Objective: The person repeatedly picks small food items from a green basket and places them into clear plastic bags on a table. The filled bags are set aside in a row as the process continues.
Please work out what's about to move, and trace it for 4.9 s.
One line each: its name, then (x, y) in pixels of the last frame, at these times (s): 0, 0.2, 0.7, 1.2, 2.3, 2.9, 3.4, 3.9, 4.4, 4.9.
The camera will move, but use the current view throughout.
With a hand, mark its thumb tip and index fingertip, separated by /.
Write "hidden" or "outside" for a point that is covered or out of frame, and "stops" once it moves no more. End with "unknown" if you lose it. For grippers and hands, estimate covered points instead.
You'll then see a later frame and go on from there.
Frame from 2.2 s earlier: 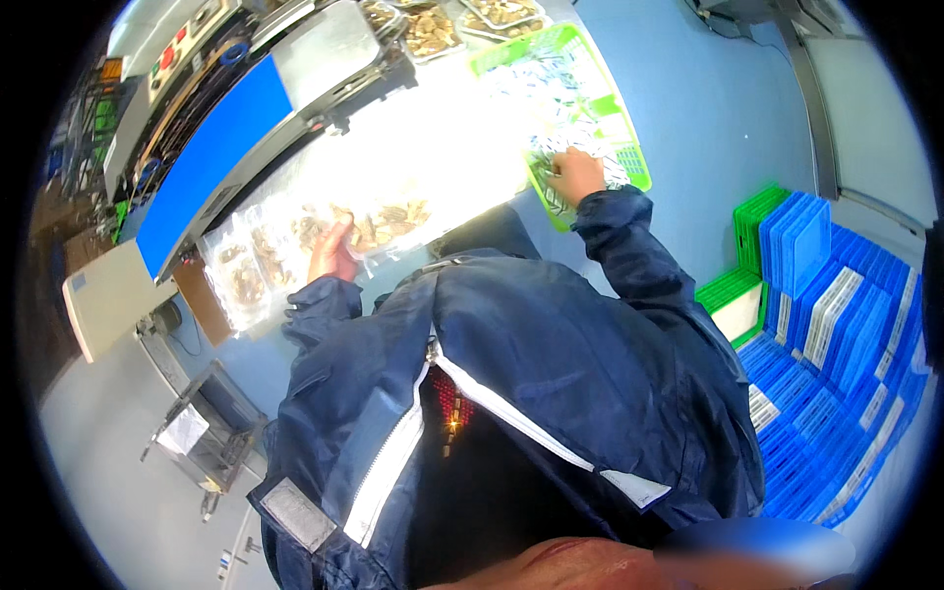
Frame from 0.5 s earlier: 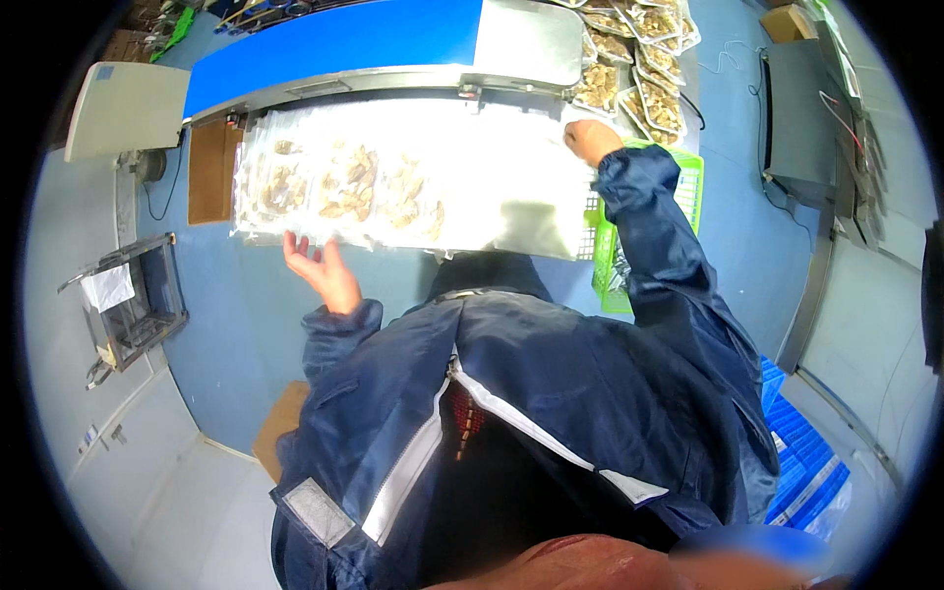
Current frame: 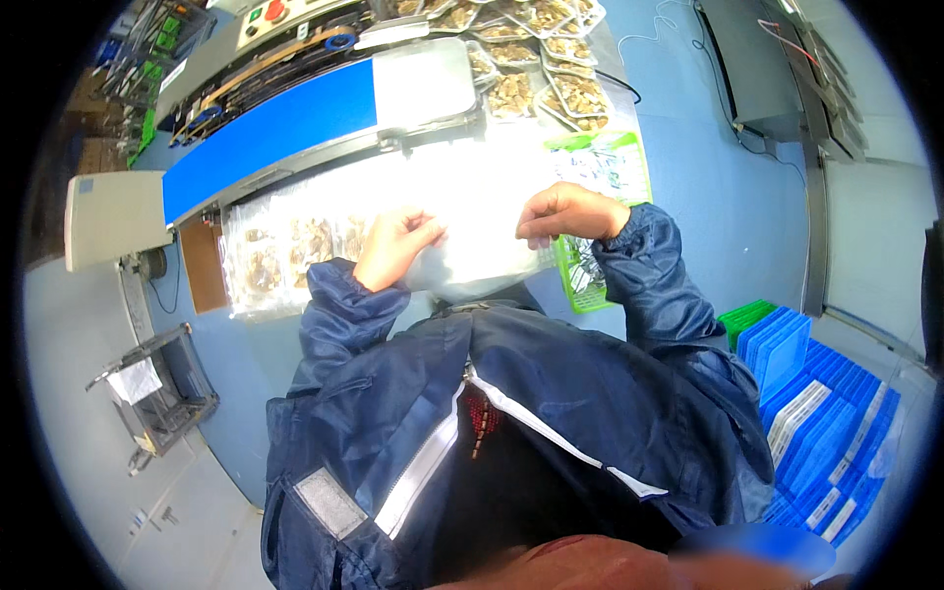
clear tray of dried mushrooms: hidden hidden outside outside (505, 266) (489, 281) (479, 239) (451, 265) (462, 252) (461, 238)
clear plastic bag: (479, 236) (477, 220) (414, 192) (351, 208) (463, 231) (477, 242) (482, 231) (461, 264) (471, 252) (469, 240)
small white sachets: hidden hidden hidden hidden hidden hidden hidden hidden (601, 227) (626, 202)
left hand: (439, 220)/(436, 222) (466, 212)/(452, 209) (418, 230)/(423, 227) (365, 282)/(359, 281) (451, 257)/(448, 236) (469, 260)/(473, 248) (501, 296)/(515, 278) (407, 253)/(416, 244) (419, 244)/(420, 227) (418, 234)/(417, 218)
right hand: (523, 227)/(524, 229) (495, 227)/(504, 231) (445, 196)/(441, 195) outside (545, 274)/(535, 273) (517, 291)/(516, 296) (507, 258)/(501, 252) (596, 241)/(597, 239) (602, 233)/(608, 234) (630, 208)/(633, 202)

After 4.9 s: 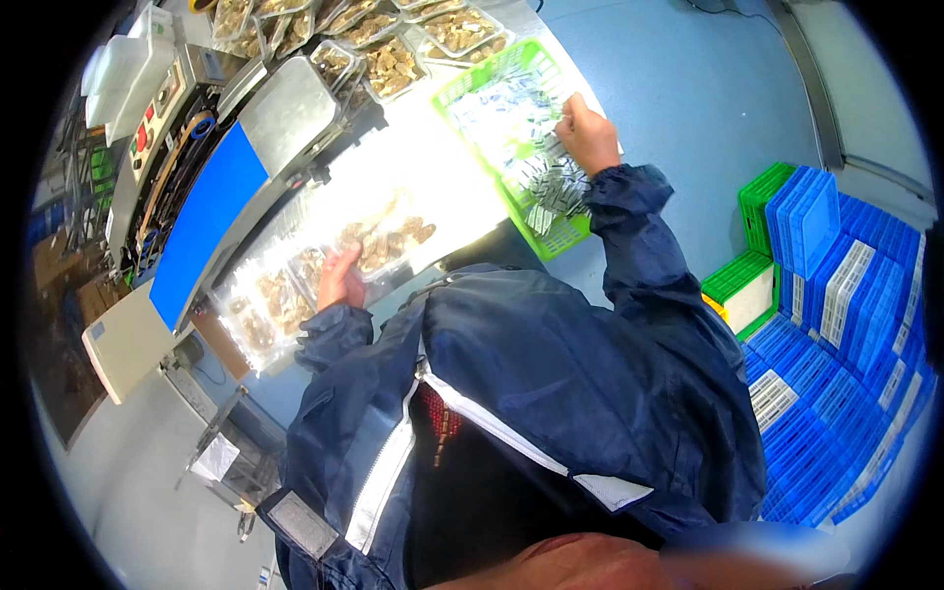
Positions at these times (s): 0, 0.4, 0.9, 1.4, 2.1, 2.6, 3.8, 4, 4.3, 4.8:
clear tray of dried mushrooms: (386, 239) (388, 241) (372, 259) (371, 286) (370, 265) (378, 245) (378, 245) (378, 245) (378, 245) hidden
clear plastic bag: (401, 233) (402, 233) (385, 250) (372, 281) (361, 252) (370, 229) (370, 229) (370, 229) (370, 229) hidden
clear tray of dried mushrooms: hidden hidden hidden hidden hidden hidden outside outside outside (307, 307)
clear plastic bag: hidden hidden hidden hidden (427, 190) (413, 203) (295, 234) (286, 272) (312, 259) (341, 236)
small white sachets: (562, 118) (535, 137) (479, 133) (378, 233) hidden hidden hidden hidden hidden hidden
left hand: (355, 247)/(353, 230) (355, 253)/(352, 238) (339, 273)/(343, 255) (340, 306)/(355, 275) (385, 295)/(384, 289) (398, 295)/(397, 289) (316, 289)/(310, 283) (308, 325)/(297, 320) (322, 301)/(314, 300) (325, 245)/(314, 241)
right hand: (569, 122)/(568, 114) (525, 142)/(545, 131) (475, 132)/(477, 125) (379, 241)/(382, 228) (421, 149)/(419, 135) (417, 144)/(436, 132) (345, 223)/(346, 224) outside outside (418, 228)/(415, 237)

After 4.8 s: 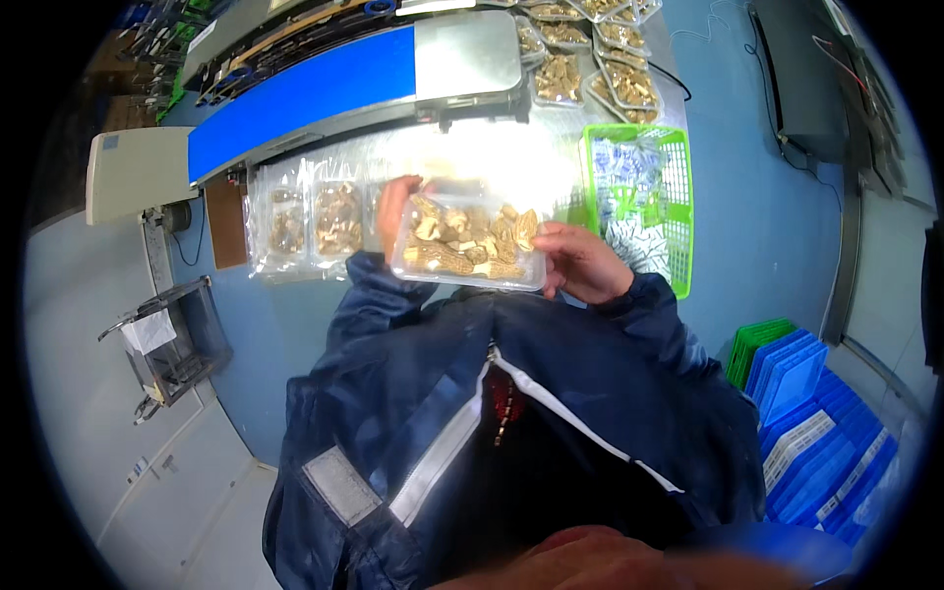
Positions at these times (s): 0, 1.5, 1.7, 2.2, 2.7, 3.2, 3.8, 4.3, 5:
clear tray of dried mushrooms: (472, 240) (467, 242) (462, 225) (475, 222) (471, 218) (462, 224) (439, 216) (449, 249) (402, 230)
clear plastic bag: (450, 192) (464, 234) (459, 224) (468, 226) (466, 222) (460, 226) (444, 217) (465, 243) (405, 216)
small white sachets: hidden hidden hidden hidden hidden (655, 186) (626, 203) (498, 211) hidden
left hand: (430, 191)/(420, 181) (417, 209)/(429, 203) (414, 202)/(423, 199) (432, 195)/(437, 195) (427, 194)/(433, 192) (421, 201)/(428, 199) (399, 215)/(406, 209) (410, 257)/(413, 248) (394, 264)/(391, 259)
right hand: (550, 228)/(538, 234) (591, 243)/(590, 241) (601, 223)/(615, 208) (617, 216)/(621, 204) (638, 202)/(644, 192) (647, 209)/(652, 196) (621, 192)/(624, 179) (504, 216)/(496, 192) (535, 167)/(538, 148)

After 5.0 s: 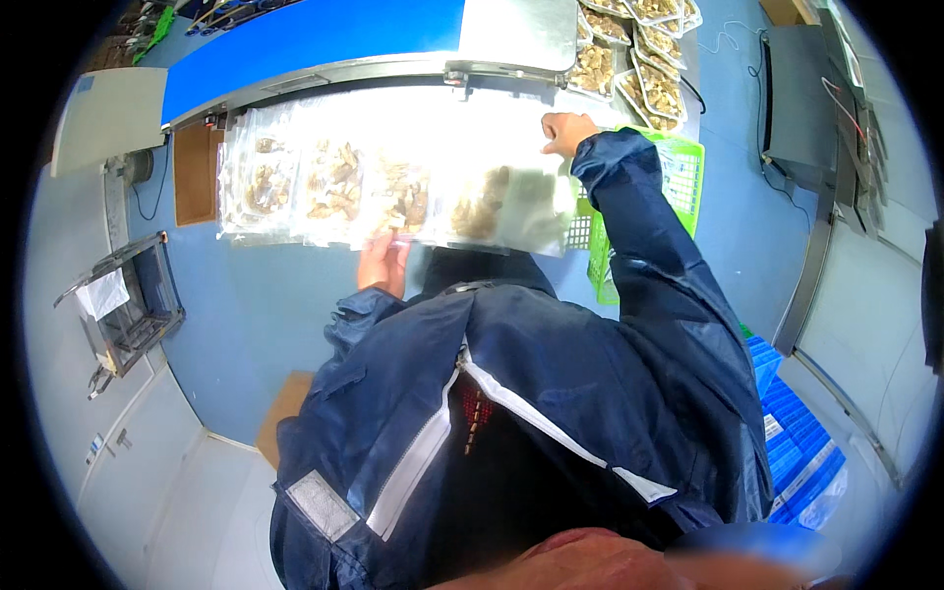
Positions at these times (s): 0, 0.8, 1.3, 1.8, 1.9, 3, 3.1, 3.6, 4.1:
clear tray of dried mushrooms: (401, 196) (413, 179) stops
clear plastic bag: (403, 180) (414, 160) stops
clear tray of dried mushrooms: (659, 91) (659, 91) (659, 91) (649, 85) (654, 80) (543, 259) (566, 247) (542, 250) (565, 236)
clear plastic bag: (528, 180) (548, 176) (543, 171) (475, 166) (474, 168) (516, 190) (521, 199) (534, 198) (574, 202)
left hand: (387, 232)/(382, 226) (548, 159)/(553, 173) (547, 190)/(549, 184) (458, 181)/(454, 176) (453, 180)/(449, 177) (502, 181)/(495, 166) (503, 194)/(500, 173) (492, 212)/(494, 200) (531, 205)/(537, 185)
right hand: (549, 150)/(555, 131) (568, 184)/(578, 186) (594, 172)/(597, 162) (674, 104)/(674, 116) (673, 97)/(670, 103) (610, 274)/(602, 274) (615, 270)/(608, 267) (591, 266)/(588, 272) (606, 260)/(604, 268)

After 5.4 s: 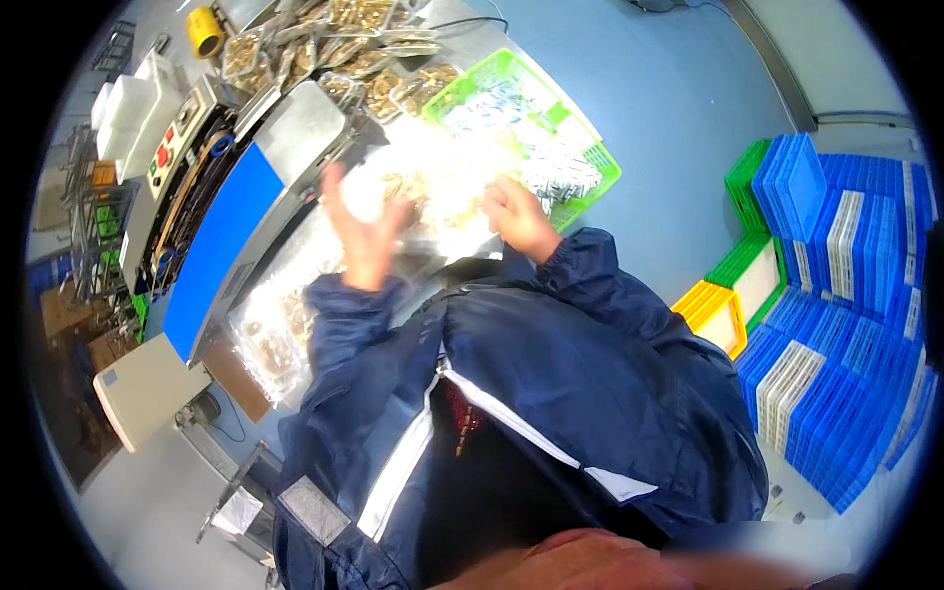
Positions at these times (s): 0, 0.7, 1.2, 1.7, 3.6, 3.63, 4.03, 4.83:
clear tray of dried mushrooms: (432, 202) (393, 262) (376, 248) (374, 251) (274, 336) stops
clear plastic bag: (438, 202) (407, 254) (388, 241) (383, 243) (267, 325) stops
clear plastic bag: hidden hidden hidden hidden (405, 195) (397, 204) (385, 208) (362, 229)
small white sachets: hidden (532, 127) (514, 106) (505, 95) hidden hidden hidden hidden
left hand: (403, 201)/(360, 170) (344, 269)/(357, 255) (337, 265)/(347, 257) (337, 277)/(344, 267) (331, 279)/(317, 270) (352, 254)/(345, 239) (380, 196)/(390, 193) (370, 245)/(368, 242)
right hand: (480, 203)/(480, 193) (527, 143)/(530, 135) (516, 117)/(512, 113) (494, 108)/(497, 106) (404, 141)/(418, 132) (402, 153)/(415, 142) (400, 185)/(403, 181) (440, 37)/(435, 46)

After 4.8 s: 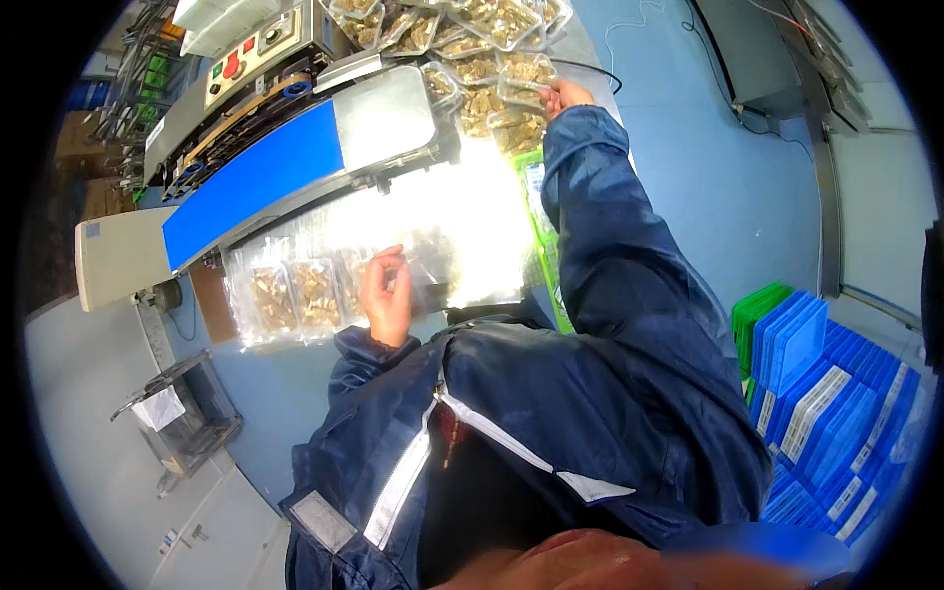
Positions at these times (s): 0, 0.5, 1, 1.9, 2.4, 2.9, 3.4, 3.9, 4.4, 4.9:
clear tray of dried mushrooms: (527, 78) (512, 103) (457, 260) (466, 280) (474, 268) (464, 218) (429, 300) (428, 291) (426, 283) (421, 281)
clear plastic bag: (401, 251) (409, 263) (409, 279) (455, 260) (471, 249) (466, 223) (445, 300) (444, 291) (442, 282) (437, 280)
small white sachets: hidden hidden hidden hidden hidden hidden hidden (579, 238) (578, 197) (553, 226)
left hand: (404, 270)/(402, 266) (408, 267)/(406, 259) (401, 264)/(397, 254) (433, 281)/(431, 267) (449, 271)/(450, 249) (481, 295)/(482, 286) (399, 288)/(407, 278) (397, 283)/(400, 258) (394, 278)/(398, 257) (388, 277)/(391, 257)
right hand: (556, 80)/(546, 86) (543, 118)/(537, 124) (531, 249)/(521, 256) (500, 284)/(500, 294) (501, 276)/(507, 281) (490, 251)/(498, 248) (557, 269)/(554, 263) (578, 248)/(580, 240) (574, 212)/(575, 208) (542, 231)/(561, 218)

